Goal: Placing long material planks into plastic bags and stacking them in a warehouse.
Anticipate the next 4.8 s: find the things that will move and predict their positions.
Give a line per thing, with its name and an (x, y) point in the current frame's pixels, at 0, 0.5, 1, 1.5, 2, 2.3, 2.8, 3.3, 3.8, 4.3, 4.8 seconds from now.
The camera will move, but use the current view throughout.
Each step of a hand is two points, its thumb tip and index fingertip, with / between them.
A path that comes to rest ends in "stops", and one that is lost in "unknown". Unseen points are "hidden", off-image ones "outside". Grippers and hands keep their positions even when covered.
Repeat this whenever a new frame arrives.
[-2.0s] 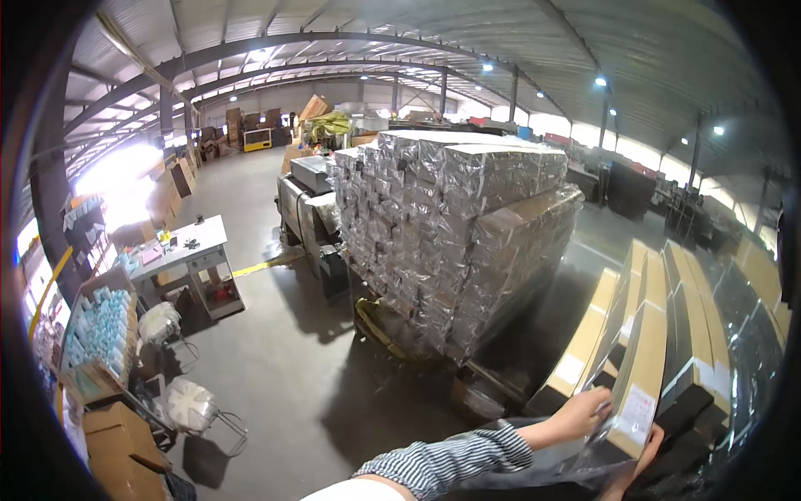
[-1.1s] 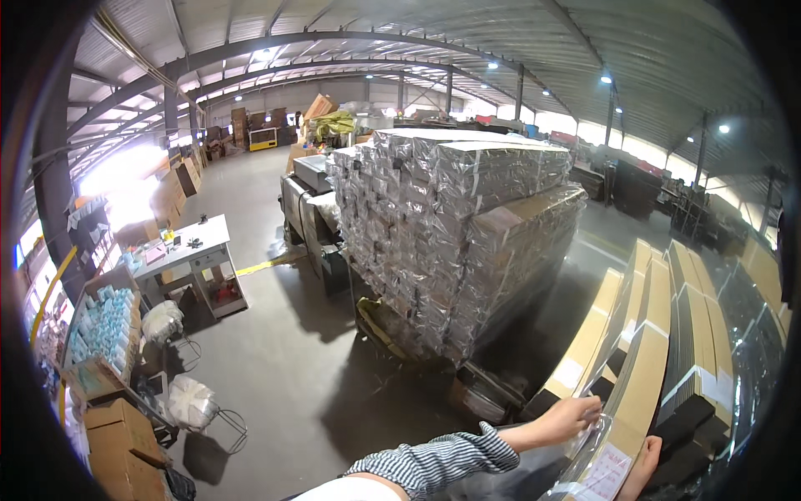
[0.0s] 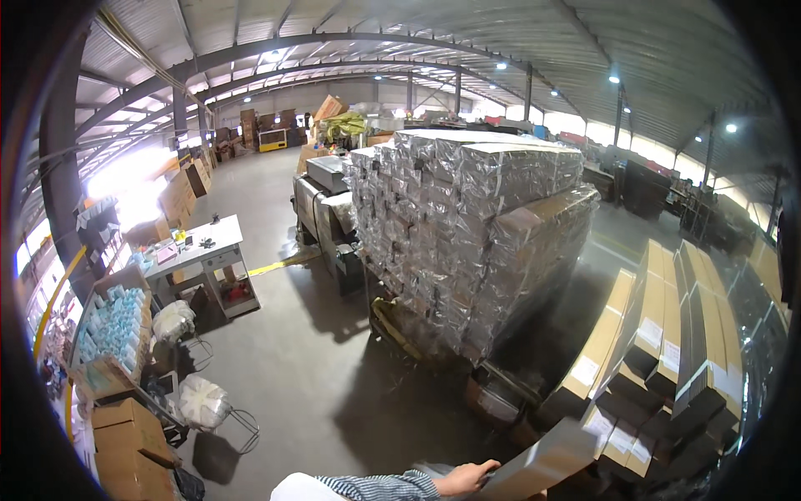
long strapped cardboard bundle: (538, 466) (495, 490) (493, 490) (529, 415) (571, 262) (537, 209) (555, 204) stops
long strapped cardboard bundle: (650, 298) (650, 298) (650, 298) (650, 298) (650, 298) (650, 298) (655, 302) (636, 354) (642, 365) (642, 365) (647, 352)
bunch of clear plastic bags: (444, 478) (461, 489) (459, 492) (444, 429) (438, 366) (453, 332) (470, 361) (461, 399) (509, 462) (544, 481) (547, 470)
left hand: (491, 478)/(502, 465) (477, 482)/(497, 475) (467, 489)/(482, 485) (455, 366)/(470, 349) (441, 326)/(448, 320) (447, 307)/(452, 302) (463, 327)/(472, 320) (459, 351)/(466, 332) (522, 436)/(517, 433) (556, 452)/(565, 451) (594, 419)/(595, 416)
right hand: (539, 491)/(537, 488) (529, 493)/(533, 489) outside/(526, 487) (435, 473)/(458, 455) (605, 248)/(607, 243) (582, 201)/(579, 212) (640, 334)/(656, 334) (595, 414)/(620, 402) (567, 476)/(555, 482) (595, 491)/(596, 492) (632, 452)/(630, 453)

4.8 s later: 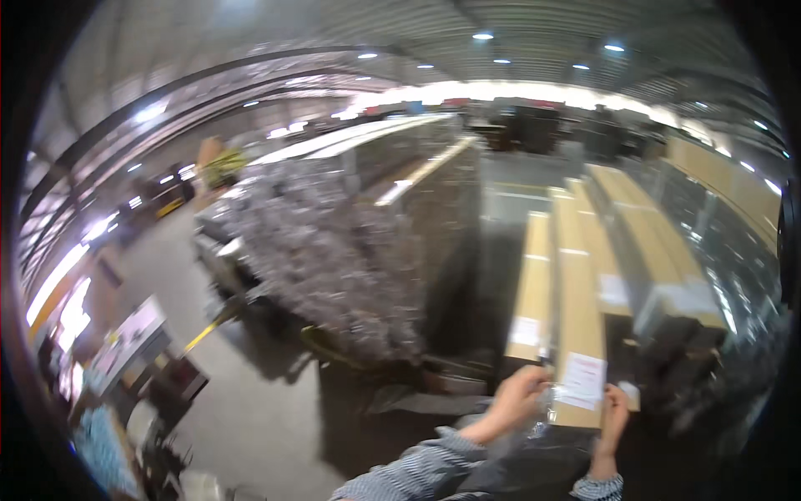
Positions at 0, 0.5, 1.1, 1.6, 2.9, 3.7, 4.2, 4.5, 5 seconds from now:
long strapped cardboard bundle: (577, 298) (571, 312) (595, 305) (602, 356) (427, 440) (433, 161) (414, 158) stops
long strapped cardboard bundle: hidden hidden (567, 262) (567, 262) (567, 262) (567, 262) (556, 251) (558, 278) (565, 319)
bunch of clear plastic bags: (519, 451) (499, 430) (442, 441) (455, 442) (354, 475) (352, 354) (378, 368) (393, 412) (401, 467)
left hand: (544, 388)/(544, 384) (545, 391)/(544, 407) (498, 468)/(498, 454) (487, 468)/(492, 453) (294, 398)/(314, 407) (325, 336)/(325, 331) (352, 337)/(354, 325) (356, 372)/(361, 358) (392, 406)/(399, 394)
right hand: (607, 398)/(604, 399) (598, 407)/(586, 407) (537, 460)/(536, 455) (539, 459)/(538, 453) (444, 486)/(457, 457) (457, 144)/(454, 153) (559, 295)/(576, 287) (562, 326)/(572, 308) (417, 454)/(431, 448)

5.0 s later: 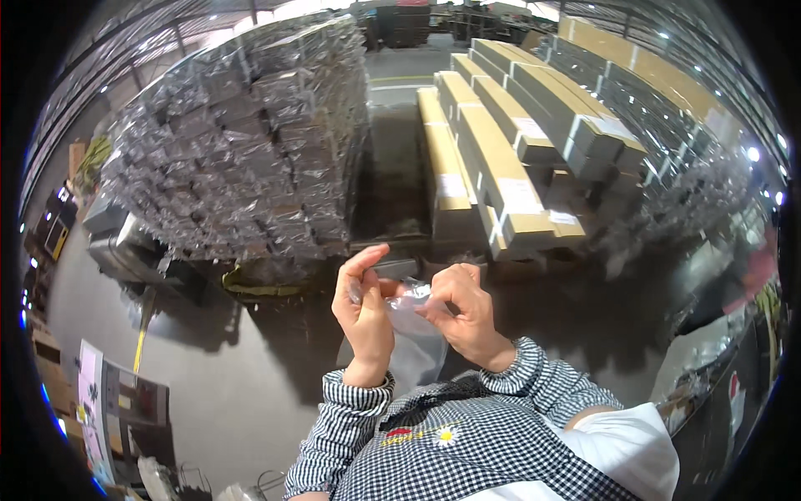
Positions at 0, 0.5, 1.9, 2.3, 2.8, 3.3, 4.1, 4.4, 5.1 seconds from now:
long strapped cardboard bundle: (491, 159) (491, 159) (502, 174) (475, 149) (489, 225) (463, 319) (419, 118) (376, 90) (270, 53)
bunch of clear plastic bags: (413, 338) (500, 324) (478, 314) (445, 321) (401, 342) (435, 346) (357, 308) (316, 287) (321, 249)
left hand: (369, 271)/(371, 254) (473, 279)/(474, 287) (482, 248)/(483, 259) (471, 308)/(464, 303) (460, 302)/(457, 286) (443, 329)/(440, 317) (322, 226)/(316, 208) (283, 252)/(284, 245) (301, 229)/(293, 221)
right hand: (421, 315)/(432, 300) (544, 280)/(541, 291) (535, 248)/(533, 258) (511, 304)/(510, 303) (496, 284)/(492, 280) (480, 298)/(478, 294) (416, 290)/(421, 264) (380, 30)/(366, 39) (307, 38)/(314, 37)

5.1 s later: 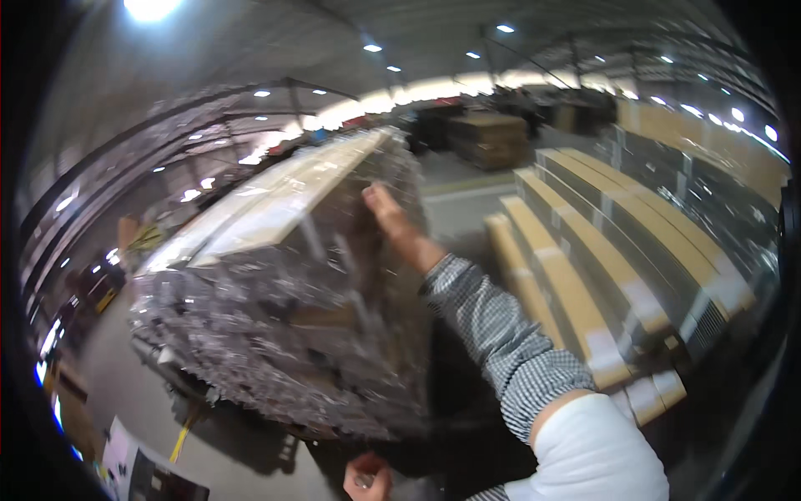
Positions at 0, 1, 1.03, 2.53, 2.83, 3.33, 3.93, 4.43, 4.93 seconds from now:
long strapped cardboard bundle: (315, 203) (335, 197) stops
long strapped cardboard bundle: (559, 286) (566, 306) (573, 310) (596, 350) (604, 361) (602, 375) (592, 321) (566, 471) outside
bunch of clear plastic bags: (411, 488) outside outside (598, 482) (589, 486) (567, 497) outside outside outside
left hand: (384, 467)/(373, 454) outside outside (598, 453)/(596, 453) (604, 455)/(601, 453) (598, 482)/(599, 493) (571, 490)/(576, 476) outside/(534, 499) outside
right hand: (362, 198)/(369, 189) (589, 384)/(601, 364) (597, 396)/(610, 374) (642, 421)/(641, 421) (654, 433)/(653, 432) (647, 458)/(642, 473) (609, 475)/(605, 466) (578, 482)/(574, 481) (557, 498)/(559, 486)

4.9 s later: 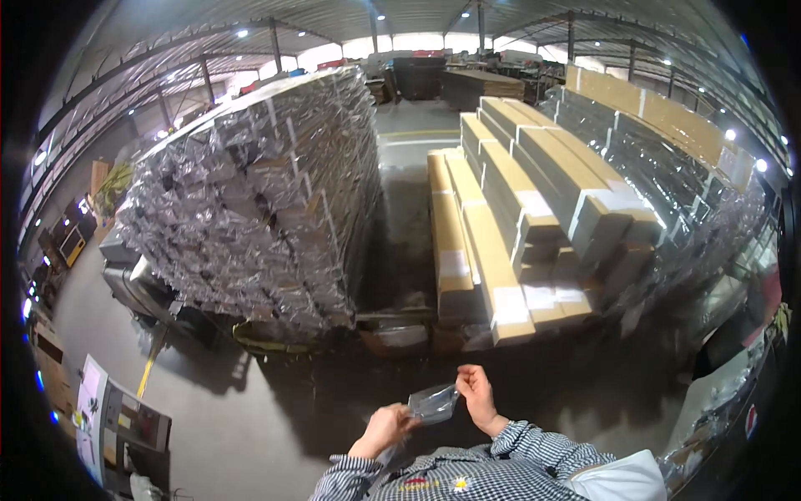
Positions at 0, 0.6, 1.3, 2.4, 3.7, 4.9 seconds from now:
long strapped cardboard bundle: (433, 406) (406, 294) (372, 255) stops
long strapped cardboard bundle: (483, 244) (483, 244) (483, 244) (483, 244) (473, 273) (485, 331)
bunch of clear plastic bags: (407, 432) (360, 385) (345, 340) (434, 411) (439, 387) (442, 402)
left hand: (417, 414)/(409, 416) (345, 346)/(332, 323) (324, 329)/(314, 318) (424, 359)/(424, 338) (454, 364)/(454, 362) (446, 385)/(441, 364)
right hand: (456, 384)/(459, 372) (403, 374)/(415, 358) (380, 273)/(384, 269) (460, 394)/(467, 373) (506, 356)/(507, 353) (486, 349)/(482, 348)

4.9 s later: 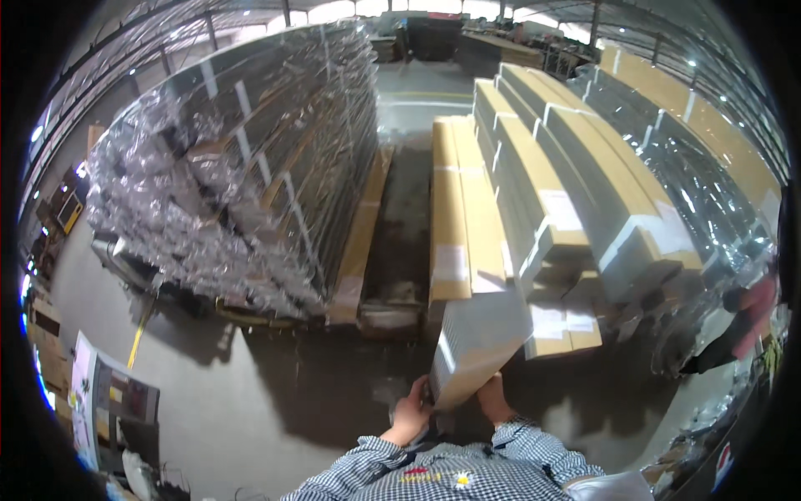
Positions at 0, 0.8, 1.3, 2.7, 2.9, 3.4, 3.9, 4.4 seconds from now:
long strapped cardboard bundle: (476, 347) (451, 423) (388, 230) (354, 235) stops
long strapped cardboard bundle: (448, 209) (448, 209) (448, 209) (448, 209) (448, 209) (448, 209) (448, 209) (446, 281)
bunch of clear plastic bags: (419, 423) outside (327, 411) (341, 402) (363, 432) (396, 423) (413, 426) (408, 403)
left hand: (425, 404)/(422, 379) (326, 482)/(328, 488) (340, 383)/(343, 377) (307, 369)/(310, 354) (333, 383)/(338, 364) (381, 397)/(380, 400) (407, 425)/(414, 421) (423, 384)/(425, 378)
right hand: (474, 370)/(470, 367) (400, 438)/(400, 420) (385, 284)/(398, 271) (400, 383)/(410, 361) (363, 416)/(372, 406) (434, 394)/(432, 402) (474, 425)/(471, 420) (479, 371)/(479, 366)

